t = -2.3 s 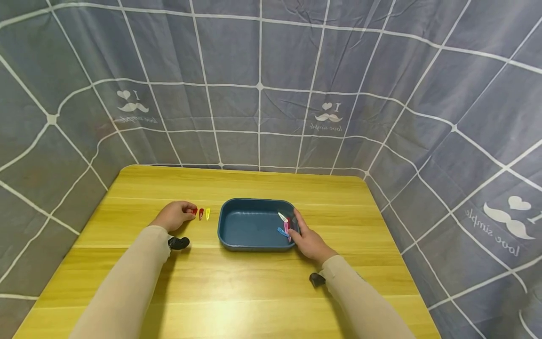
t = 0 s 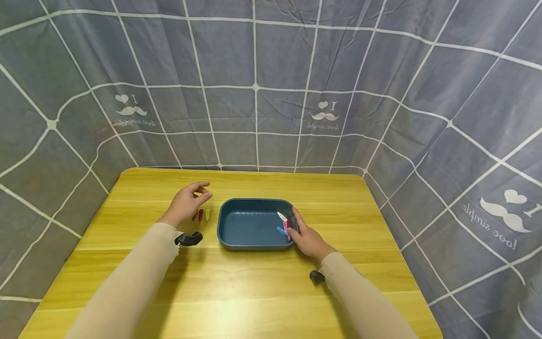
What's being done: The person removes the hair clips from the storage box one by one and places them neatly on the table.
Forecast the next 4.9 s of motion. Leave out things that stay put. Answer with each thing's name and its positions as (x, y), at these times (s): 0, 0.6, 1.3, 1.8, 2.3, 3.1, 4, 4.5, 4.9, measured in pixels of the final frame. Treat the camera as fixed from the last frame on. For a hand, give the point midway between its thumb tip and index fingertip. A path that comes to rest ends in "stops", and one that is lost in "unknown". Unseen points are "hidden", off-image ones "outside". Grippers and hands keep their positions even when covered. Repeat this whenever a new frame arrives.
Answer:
blue hair clip: (281, 230) (281, 230) (281, 230) (281, 230) (282, 231) (283, 232) hidden hidden (262, 209)
left hand: (208, 189) (264, 207) (273, 217) (278, 224) (281, 233) (278, 233) (277, 228) (267, 215) (259, 209)

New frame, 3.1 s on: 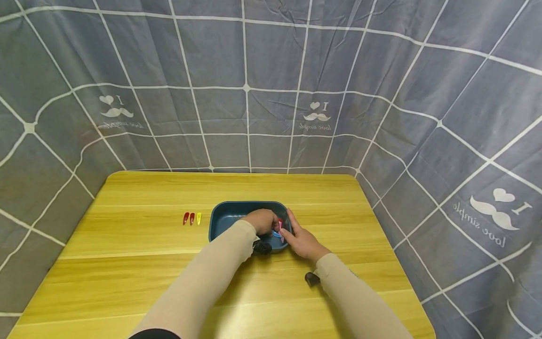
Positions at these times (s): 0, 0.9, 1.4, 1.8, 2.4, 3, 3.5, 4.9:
blue hair clip: (276, 234) hidden hidden (254, 212) (242, 205) (206, 198) (170, 206) (174, 212)
left hand: (272, 235) (270, 230) (260, 217) (252, 212) (242, 206) (205, 197) (168, 204) (172, 212)

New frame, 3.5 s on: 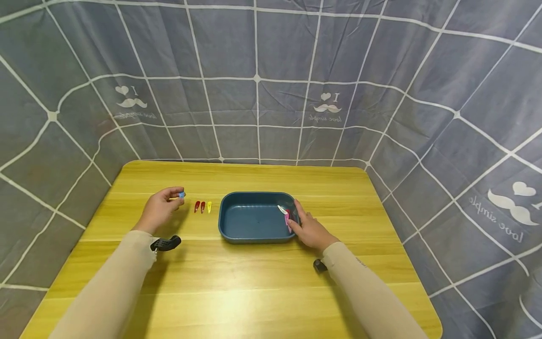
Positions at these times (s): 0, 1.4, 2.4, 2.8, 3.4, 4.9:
blue hair clip: (182, 195) (186, 201) (188, 202) stops
left hand: (180, 194) (184, 201) (186, 202) stops

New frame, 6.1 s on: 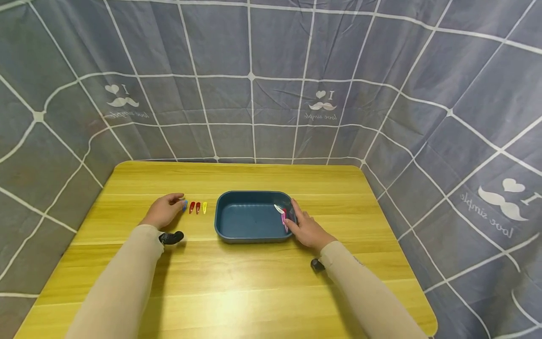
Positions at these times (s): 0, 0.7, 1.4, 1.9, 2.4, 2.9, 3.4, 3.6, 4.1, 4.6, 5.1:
white hair clip: (278, 208) (278, 208) (278, 208) (278, 211) (278, 213) (278, 216) (276, 216) (276, 216) (273, 205) (263, 198) (252, 194)
left hand: (181, 198) (239, 190) (269, 204) (279, 216) (276, 218) (274, 220) (271, 217) (270, 217) (270, 207) (259, 201) (248, 198)

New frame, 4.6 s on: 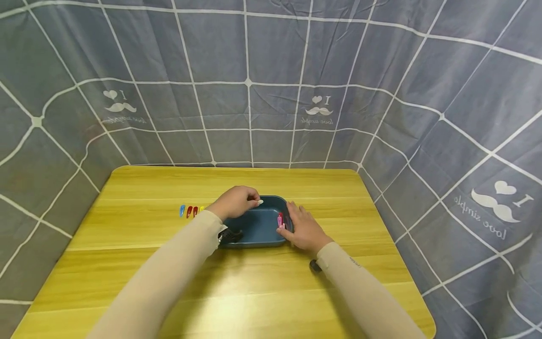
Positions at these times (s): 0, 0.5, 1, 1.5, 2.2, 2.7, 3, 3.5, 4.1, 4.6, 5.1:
white hair clip: (260, 202) (249, 197) (226, 194) (200, 193) (171, 198) (170, 204) (171, 205) (174, 206) stops
left hand: (257, 205) (245, 201) (223, 199) (199, 195) (169, 198) (167, 204) (169, 205) (171, 206) stops

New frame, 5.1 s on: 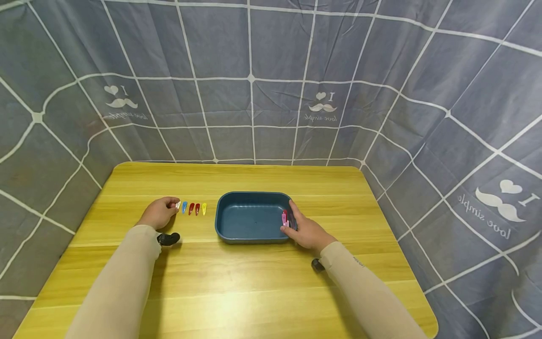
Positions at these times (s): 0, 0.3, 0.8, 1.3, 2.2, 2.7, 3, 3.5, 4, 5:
left hand: (175, 205) (175, 206) (175, 204) (175, 205) (175, 206) (169, 195) (186, 175) (253, 188) (276, 207) (283, 219)

